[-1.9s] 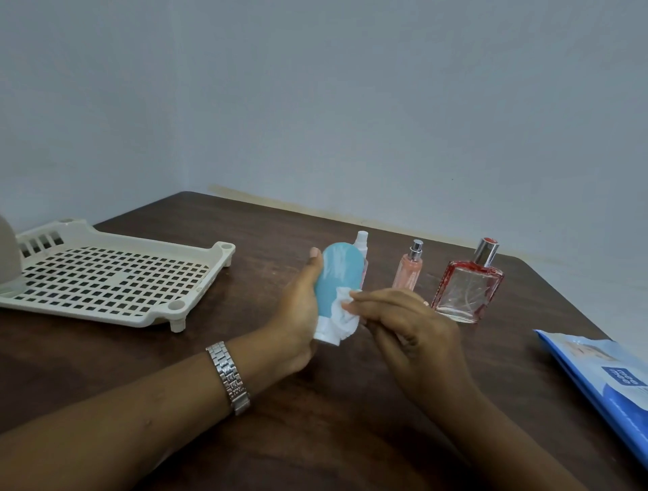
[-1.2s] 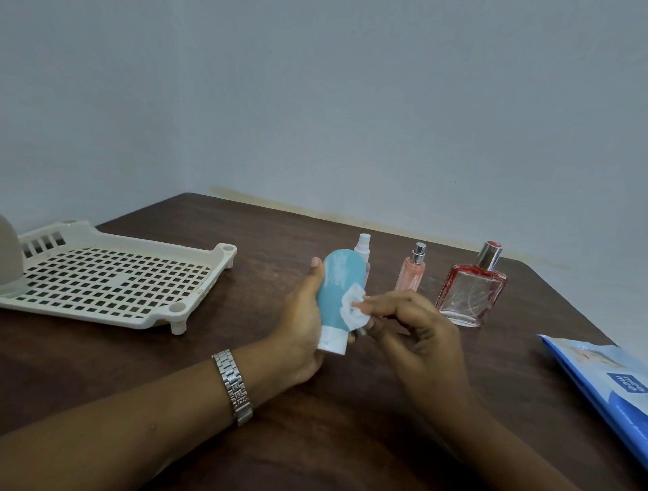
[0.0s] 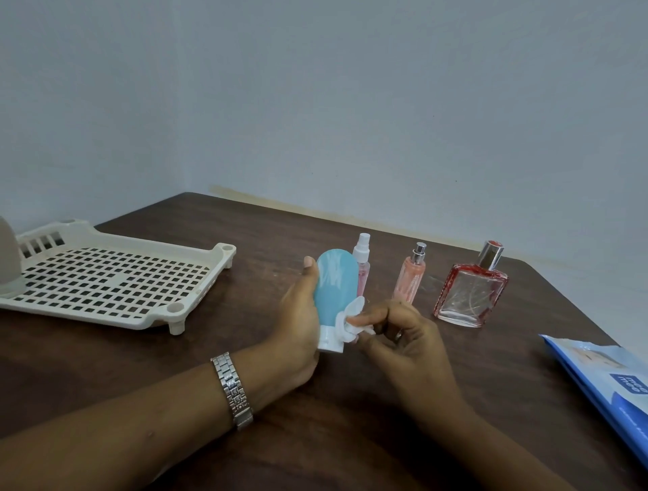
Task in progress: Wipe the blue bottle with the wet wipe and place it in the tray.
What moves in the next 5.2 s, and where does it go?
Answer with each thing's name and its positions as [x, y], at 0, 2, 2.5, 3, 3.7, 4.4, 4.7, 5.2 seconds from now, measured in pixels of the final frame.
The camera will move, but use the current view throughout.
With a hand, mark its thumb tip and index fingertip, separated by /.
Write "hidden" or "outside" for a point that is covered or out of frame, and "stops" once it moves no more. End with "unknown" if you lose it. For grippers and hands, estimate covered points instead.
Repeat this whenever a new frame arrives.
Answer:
blue squeeze bottle with white cap: [335, 298] [363, 325] [351, 312] [340, 300] [343, 298] [368, 329] [360, 337] [366, 326]
white wet wipe: [350, 320] [384, 286] [360, 298] [335, 311] [334, 314] [380, 282] [383, 285] [389, 290]
left hand: [311, 256]/[340, 272] [356, 272]/[390, 289] unknown
right hand: [351, 338]/[347, 325] [391, 284]/[378, 269] unknown

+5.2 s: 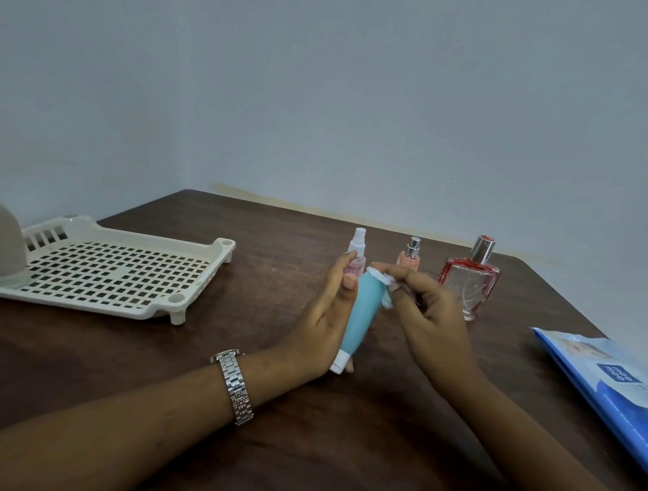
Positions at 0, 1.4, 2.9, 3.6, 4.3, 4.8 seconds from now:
blue squeeze bottle with white cap: [360, 318] [339, 270] [332, 258] [330, 270] [334, 278] [350, 272]
white wet wipe: [383, 283] [365, 315] [385, 305] [364, 292] [375, 299] [377, 314]
left hand: [354, 280]/[364, 245] [359, 267]/[327, 215] [353, 253]/[326, 228] [353, 266]/[320, 223] [349, 259]/[331, 248] [372, 279]/[346, 250]
right hand: [391, 281]/[374, 265] [342, 314]/[321, 307] [374, 289]/[363, 329] [366, 304]/[357, 281] [375, 287]/[360, 282] [380, 285]/[353, 282]

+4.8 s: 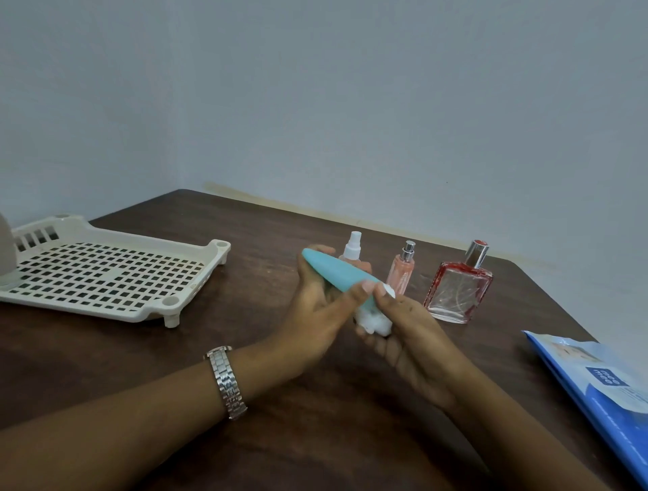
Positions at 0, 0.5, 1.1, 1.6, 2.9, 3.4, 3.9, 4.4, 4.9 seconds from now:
blue squeeze bottle with white cap: [346, 276] [354, 287] [332, 274] [360, 317] [343, 304] [356, 305] [337, 278] [354, 293] [363, 290]
white wet wipe: [373, 318] [401, 305] [370, 298] [385, 269] hidden [347, 294] [326, 310] [398, 270] [393, 299]
left hand: [368, 284]/[342, 254] [372, 303]/[347, 254] [365, 285]/[336, 244] [391, 314]/[376, 275] [315, 253]/[374, 272] [312, 243]/[389, 262] [295, 232]/[368, 239] [314, 245]/[378, 266] [320, 250]/[364, 271]
right hand: [376, 289]/[349, 286] [386, 291]/[385, 276] [365, 305]/[359, 282] [388, 288]/[383, 259] [346, 324]/[319, 296] [368, 304]/[349, 284] [356, 313]/[327, 306] [389, 280]/[392, 250] [364, 301]/[365, 273]

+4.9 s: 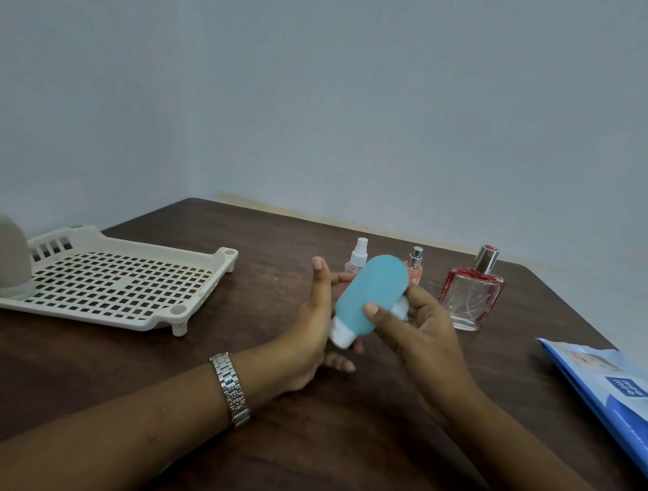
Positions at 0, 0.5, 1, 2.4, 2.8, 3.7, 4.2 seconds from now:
blue squeeze bottle with white cap: [370, 299] [395, 286] [354, 314] [343, 288] [280, 257] [55, 242] [74, 257]
white wet wipe: [400, 308] [425, 302] hidden [379, 297] [337, 286] [173, 274] [191, 272]
left hand: [325, 258]/[370, 279] [392, 348]/[382, 293] [369, 354]/[379, 355] [370, 358]/[382, 336] [325, 292]/[300, 288] [49, 278]/[24, 246] [70, 281]/[34, 261]
right hand: [370, 310]/[371, 281] [390, 294]/[400, 268] [339, 327]/[353, 259] [391, 303]/[369, 276] [344, 290]/[324, 273] [162, 269]/[152, 269] [185, 268]/[172, 264]

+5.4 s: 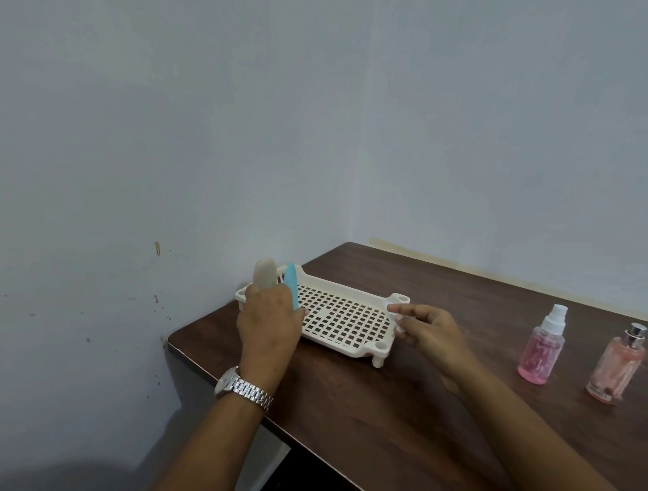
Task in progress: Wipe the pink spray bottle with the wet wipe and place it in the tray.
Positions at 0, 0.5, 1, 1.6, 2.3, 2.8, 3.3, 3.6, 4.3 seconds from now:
white wet wipe: [396, 319] [447, 344] [560, 378] [637, 369] [595, 345] [604, 359] [598, 360] [610, 366] [616, 340]
pink spray bottle with white nozzle: [542, 347] [542, 347] [542, 347] [544, 347] [569, 376] [585, 403] [598, 408] [591, 403] [585, 383]
left hand: [309, 298]/[285, 287] [371, 321]/[351, 303] [538, 348]/[518, 311] [566, 337]/[560, 304] [590, 368]/[581, 301] [597, 384]/[601, 335] [605, 384]/[611, 340] [606, 383]/[604, 349] [593, 364]/[600, 333]
right hand: [397, 317]/[386, 308] [451, 343]/[440, 333] [572, 400]/[552, 386] [631, 385]/[621, 353] [574, 340]/[569, 338] [603, 341]/[579, 351] [585, 352]/[569, 342] [614, 361]/[598, 345] [627, 338]/[623, 323]

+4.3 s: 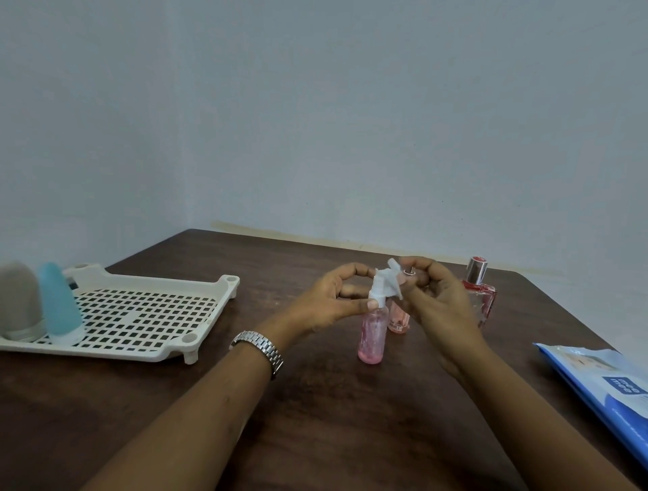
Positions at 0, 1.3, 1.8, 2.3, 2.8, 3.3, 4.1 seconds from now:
white wet wipe: [390, 279] [390, 294] [391, 295] [391, 303] [398, 308] [387, 304] [393, 302]
pink spray bottle with white nozzle: [375, 323] [378, 322] [379, 329] [366, 330] stops
left hand: [378, 304]/[382, 277] [373, 299]/[401, 278] [388, 281]/[398, 279] [376, 284]/[393, 283] [380, 285]/[385, 286] [371, 286]/[378, 287] [375, 293]/[382, 292]
right hand: [395, 276]/[394, 264] [379, 300]/[385, 271] [371, 301]/[381, 278] [368, 311]/[371, 292] [384, 306]/[380, 290] [379, 308]/[372, 308] [372, 297]/[374, 293]

